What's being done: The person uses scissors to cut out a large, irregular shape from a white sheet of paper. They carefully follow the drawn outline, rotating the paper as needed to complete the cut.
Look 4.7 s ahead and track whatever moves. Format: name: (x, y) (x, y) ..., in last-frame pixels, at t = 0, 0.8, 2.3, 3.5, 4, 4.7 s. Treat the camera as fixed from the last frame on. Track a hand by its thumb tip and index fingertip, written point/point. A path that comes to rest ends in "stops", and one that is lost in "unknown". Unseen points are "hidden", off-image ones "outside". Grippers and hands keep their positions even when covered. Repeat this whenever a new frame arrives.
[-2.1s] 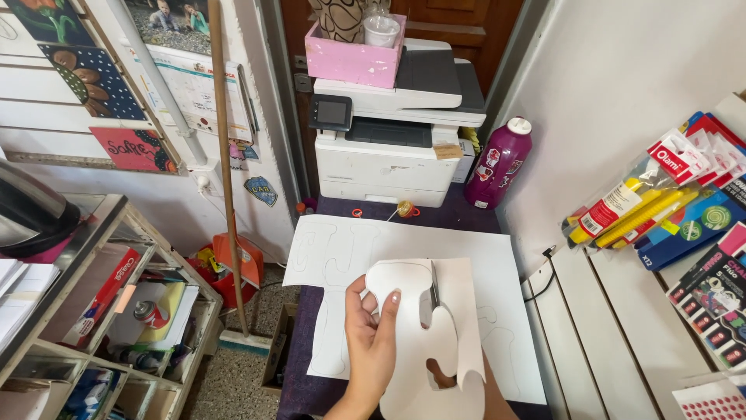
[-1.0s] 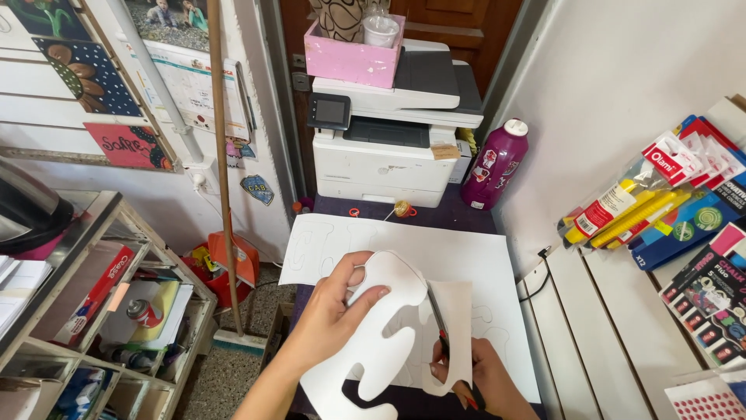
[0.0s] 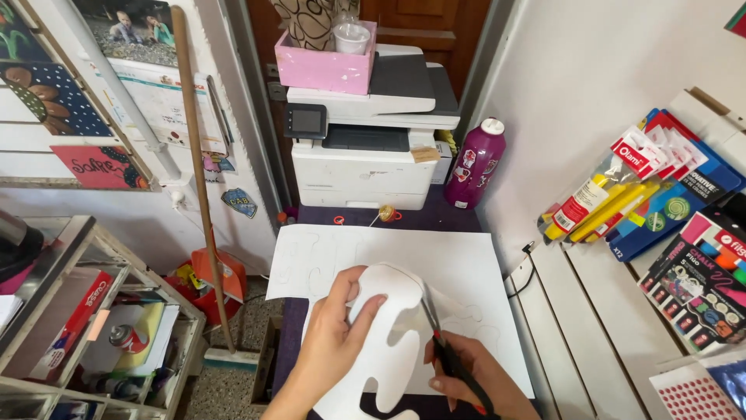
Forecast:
black and red scissors: (441, 341) (444, 337) (445, 352) (444, 358) (446, 359) (458, 321)
white paper letter F: (379, 344) (383, 351) (362, 362) (362, 367) (364, 373) (404, 323)
left hand: (380, 303)/(370, 279) (390, 315)/(382, 290) (382, 325)/(383, 291) (394, 326)/(396, 303) (397, 334)/(401, 302) (394, 300)/(398, 295)
right hand: (422, 377)/(425, 365) (427, 366)/(433, 365) (428, 383)/(439, 381) (426, 385)/(436, 385) (427, 388)/(438, 388) (436, 330)/(434, 334)

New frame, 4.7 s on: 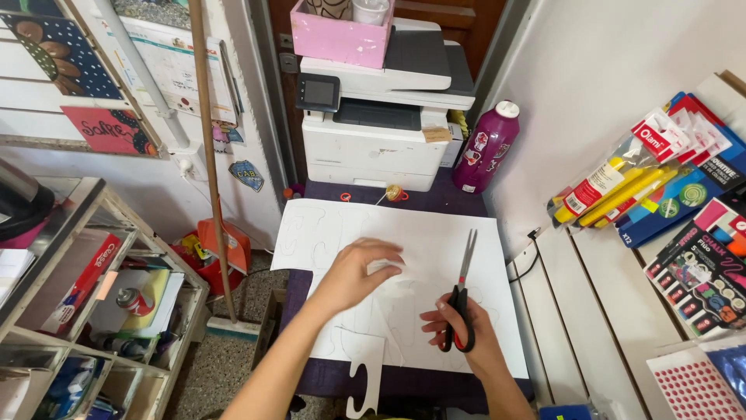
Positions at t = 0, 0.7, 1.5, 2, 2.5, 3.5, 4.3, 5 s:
black and red scissors: (460, 294) (451, 288) (456, 285) (457, 280) (469, 276) (458, 252) (454, 212) (385, 300)
white paper letter F: (408, 292) (396, 298) (391, 288) (391, 287) (382, 294) (418, 259) (418, 209) (424, 212)
white paper offcut with curved notches: (365, 367) (365, 367) (365, 367) (365, 367) (365, 367) (365, 367) (360, 348) (371, 362)
left hand: (400, 269)/(403, 265) (382, 303)/(386, 279) (380, 287)/(385, 273) (378, 303)/(376, 278) (366, 305)/(361, 282) (348, 338)/(343, 322) (370, 365)/(348, 356) (378, 358)/(351, 335)
right hand: (439, 301)/(437, 306) (416, 305)/(428, 292) (426, 303)/(433, 293) (426, 297)/(435, 289) (441, 293)/(448, 285) (435, 267)/(443, 261) (439, 217)/(444, 218) (382, 326)/(388, 311)

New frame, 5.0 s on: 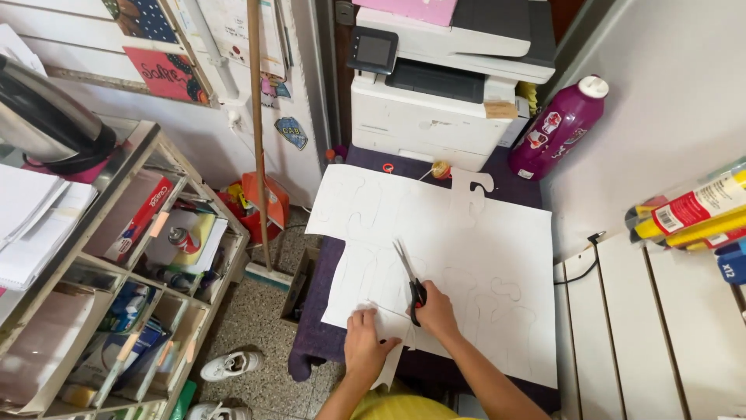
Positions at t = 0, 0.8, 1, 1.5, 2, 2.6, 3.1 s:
black and red scissors: (414, 283) (404, 292) (404, 291) (411, 290) (396, 298) (401, 300) (441, 276)
white paper offcut with curved notches: (390, 348) (389, 370) (372, 362) (384, 335) (369, 336) (394, 337) (386, 334)
left hand: (399, 339)/(374, 311) (399, 344)/(382, 341) (384, 334)/(367, 338) (372, 306)/(376, 319) (359, 316)/(352, 314) (388, 311)/(379, 310) (373, 316)/(367, 317)
right hand: (407, 308)/(415, 295) (403, 315)/(411, 303) (407, 315)/(409, 298) (389, 316)/(401, 299) (392, 322)/(402, 309) (384, 318)/(394, 310) (426, 292)/(437, 286)

